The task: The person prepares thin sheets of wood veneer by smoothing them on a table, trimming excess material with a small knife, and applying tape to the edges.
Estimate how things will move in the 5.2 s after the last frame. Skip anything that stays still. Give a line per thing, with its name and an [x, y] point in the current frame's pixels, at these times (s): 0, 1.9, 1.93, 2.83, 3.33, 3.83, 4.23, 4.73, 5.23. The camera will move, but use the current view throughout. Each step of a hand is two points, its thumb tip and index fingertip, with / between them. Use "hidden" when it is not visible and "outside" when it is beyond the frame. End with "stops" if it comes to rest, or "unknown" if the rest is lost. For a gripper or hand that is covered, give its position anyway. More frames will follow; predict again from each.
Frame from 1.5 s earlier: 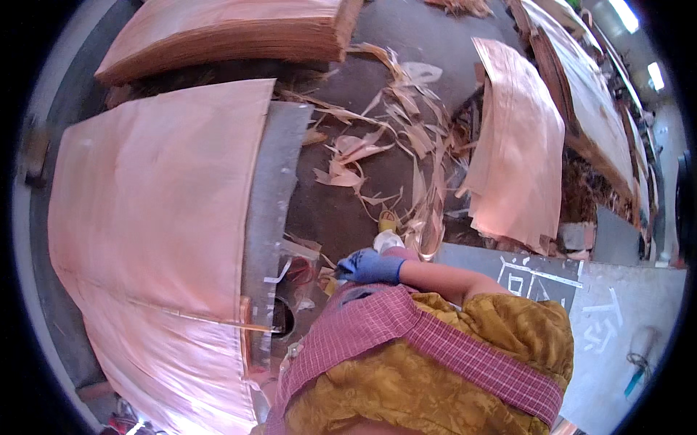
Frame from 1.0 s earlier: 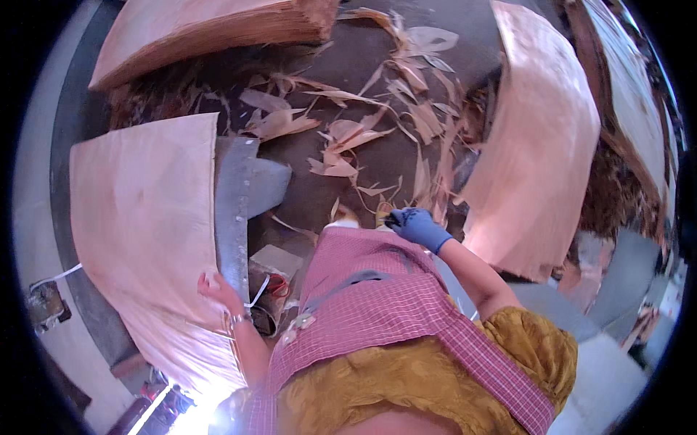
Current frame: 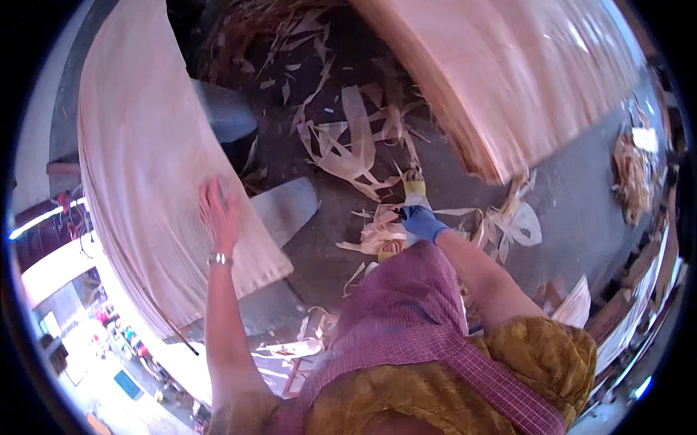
small knife: [400, 212] outside hidden [78, 64] [119, 82] [131, 114] [129, 114] [137, 138] [134, 87]
long veneer offcut: hidden outside outside [73, 125] [151, 116] [155, 125] stops
left hand: [231, 193]/[208, 177] [169, 15]/outside [164, 8]/outside [36, 187]/[35, 213] [138, 155]/[145, 174] [134, 118]/[139, 130] [137, 130]/[127, 148] [134, 141]/[130, 152] [136, 123]/[130, 151]
right hand: [402, 219]/[406, 219] outside outside [82, 61]/[84, 64] [120, 74]/[118, 78] [133, 107]/[137, 106] [130, 110]/[134, 109] [141, 124]/[137, 129] [131, 81]/[132, 82]

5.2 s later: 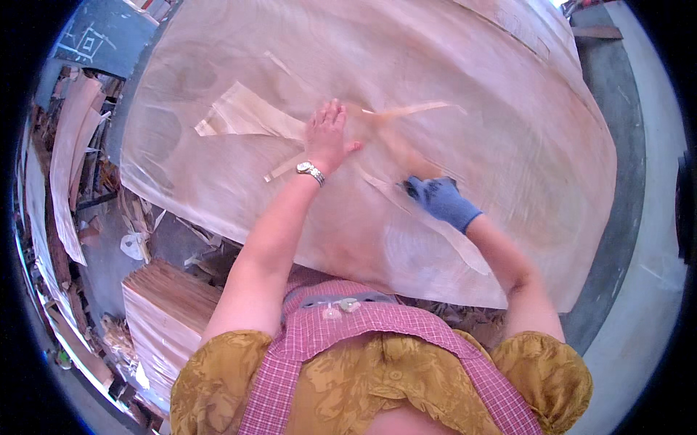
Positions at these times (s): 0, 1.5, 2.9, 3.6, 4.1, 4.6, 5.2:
small knife: [405, 185] [411, 241] [219, 67] hidden hidden [306, 222] [356, 192]
long veneer offcut: [354, 144] [379, 185] [266, 163] stops
white tape strip: hidden hidden hidden [78, 75] [86, 126] [239, 269] [329, 177]
left hand: [359, 144]/[344, 106] [353, 141]/[329, 90] unknown
right hand: [415, 192]/[417, 188] [413, 249]/[414, 240] [208, 90]/[208, 91] unknown

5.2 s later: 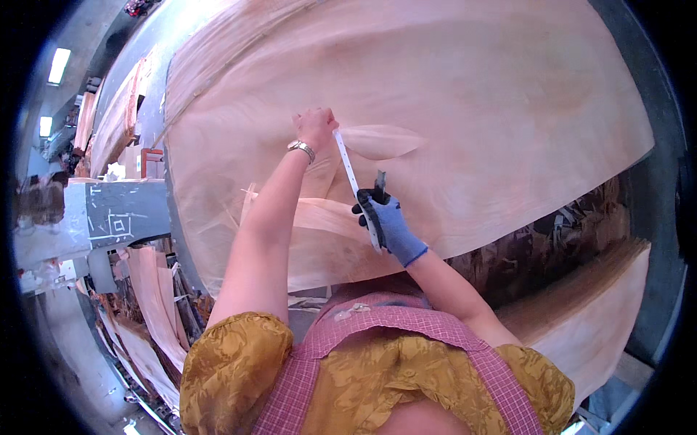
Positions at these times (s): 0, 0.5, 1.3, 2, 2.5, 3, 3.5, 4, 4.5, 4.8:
small knife: [380, 182] [379, 180] [377, 180] [440, 97] [453, 154] [461, 129] [433, 172] [512, 188] [584, 163] [608, 184]
long veneer offcut: [316, 215] [316, 215] [316, 215] [316, 215] [316, 215] [316, 215] [316, 215] [286, 277] hidden hidden
white tape strip: [355, 187] [354, 185] [349, 183] [437, 142] [439, 178] [483, 175] [381, 222] [354, 331] [372, 344] [389, 332]
left hand: [335, 124]/[331, 122] [329, 140]/[321, 139] [322, 166]/[341, 147] [362, 158]/[374, 141] [413, 172]/[421, 146] [421, 174]/[424, 145] [391, 131]/[381, 113] [309, 281]/[308, 281] [351, 270]/[360, 270] [338, 271]/[343, 271]
right hand: [363, 191]/[359, 194] [361, 189]/[358, 192] [360, 189]/[357, 193] [423, 119]/[421, 122] [437, 164]/[435, 168] [455, 151]/[458, 155] [420, 191]/[436, 173] [506, 199]/[502, 197] [580, 161]/[590, 166] [600, 173]/[598, 177]

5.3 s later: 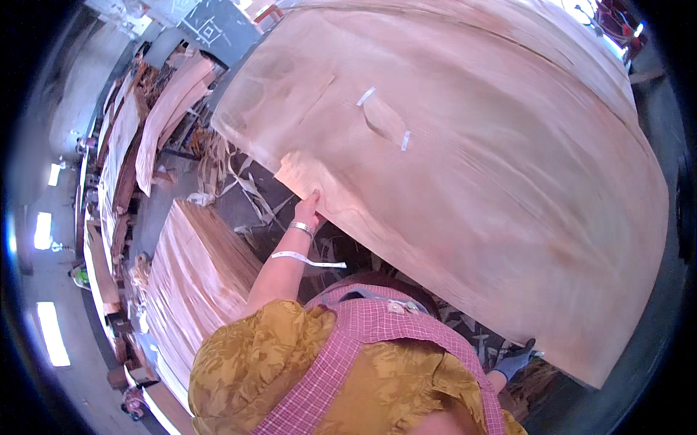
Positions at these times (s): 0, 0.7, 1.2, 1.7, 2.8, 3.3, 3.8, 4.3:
small knife: [537, 353] [541, 352] [544, 364] [538, 361] hidden [465, 35] [465, 36] hidden
large veneer sheet: [457, 169] [457, 169] [457, 169] [468, 166] [437, 127] [403, 106] [372, 115] [381, 117]
white tape strip: [308, 260] [305, 261] [310, 261] [297, 259] [291, 274] [286, 281] [277, 236] [254, 222]
bamboo stick: [490, 35] [490, 35] [490, 35] [490, 35] [490, 35] [490, 35] [437, 25] [402, 52]
left hand: [322, 187]/[324, 187] [323, 188]/[324, 187] [330, 192]/[333, 193] [320, 189]/[324, 188] [318, 202]/[325, 199] [293, 211]/[312, 212] [261, 168]/[274, 176] [264, 149]/[267, 151]
right hand: [534, 343]/[533, 338] [540, 343]/[540, 339] [543, 347]/[542, 341] [538, 348]/[538, 344] [508, 128]/[511, 131] [468, 38]/[467, 34] [475, 35]/[472, 30] [473, 129]/[478, 130]

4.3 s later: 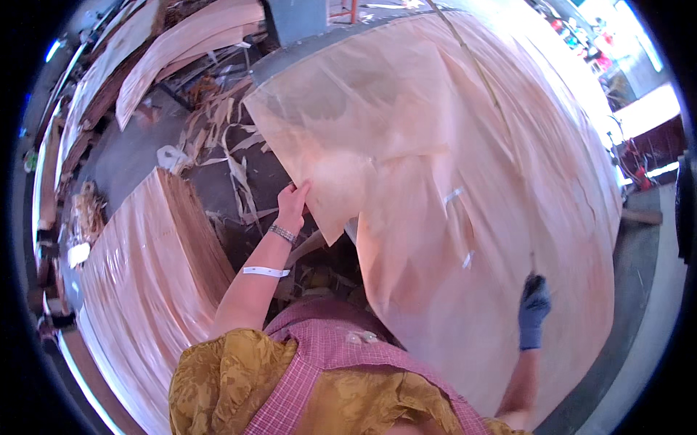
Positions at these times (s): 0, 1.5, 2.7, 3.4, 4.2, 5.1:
small knife: hidden [432, 369] [382, 404] hidden hidden [470, 375]
large veneer sheet: [446, 207] [495, 263] [457, 293] [414, 262] [382, 262] [457, 281]
white tape strip: [266, 271] [246, 209] [198, 258] [211, 260] [207, 293] [236, 307]
bamboo stick: [521, 179] [454, 312] [390, 342] [403, 311] [451, 282] [476, 323]
left hand: [306, 181]/[306, 183] [299, 135]/[300, 136] [239, 198]/[250, 198] [232, 202]/[245, 205] [212, 211]/[216, 211] [304, 248]/[297, 227]
right hand: [531, 279]/[534, 281] [434, 373]/[439, 373] [380, 405]/[391, 406] [378, 414]/[395, 415] [413, 407]/[417, 416] [468, 381]/[477, 377]

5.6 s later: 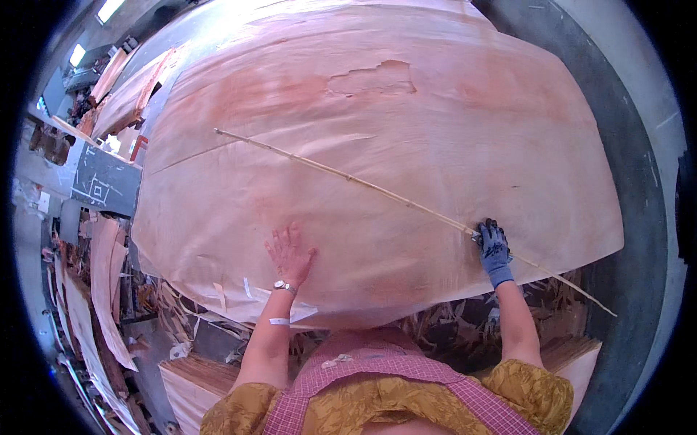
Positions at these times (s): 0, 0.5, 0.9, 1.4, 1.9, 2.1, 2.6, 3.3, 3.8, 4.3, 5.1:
small knife: [477, 236] [479, 251] [489, 251] [498, 228] [465, 222] [428, 225] [389, 221] [371, 254] [386, 254] [384, 259] [352, 251]
large veneer sheet: [370, 190] [370, 178] [363, 183] [333, 192] [283, 197] [268, 197] [243, 200] [279, 199] [308, 191] [309, 183] [325, 188]
white tape strip: [283, 321] [272, 346] [276, 337] [274, 308] [211, 320] [202, 319] [196, 341] [200, 367] [203, 315] stops
bamboo stick: [419, 207] [414, 218] [425, 211] [420, 178] [352, 151] [324, 184] [282, 191] [326, 242] [316, 231] [316, 247] [306, 242]
left hand: [313, 249]/[294, 223] [300, 269]/[277, 243] [303, 263]/[279, 239] [283, 232]/[262, 216] [172, 275]/[168, 299] [168, 275]/[176, 283] [160, 287]/[166, 291] [169, 326]/[174, 326] [211, 248]/[196, 235] [212, 252]/[197, 237] [216, 254]/[204, 239]
right hand: [482, 239]/[482, 225] [481, 257]/[483, 242] [491, 249]/[494, 235] [505, 233]/[507, 219] [469, 223]/[469, 210] [430, 225]/[431, 213] [390, 222]/[391, 211] [375, 254]/[376, 238] [391, 254]/[389, 233] [387, 259]/[388, 238] [354, 251]/[351, 231]

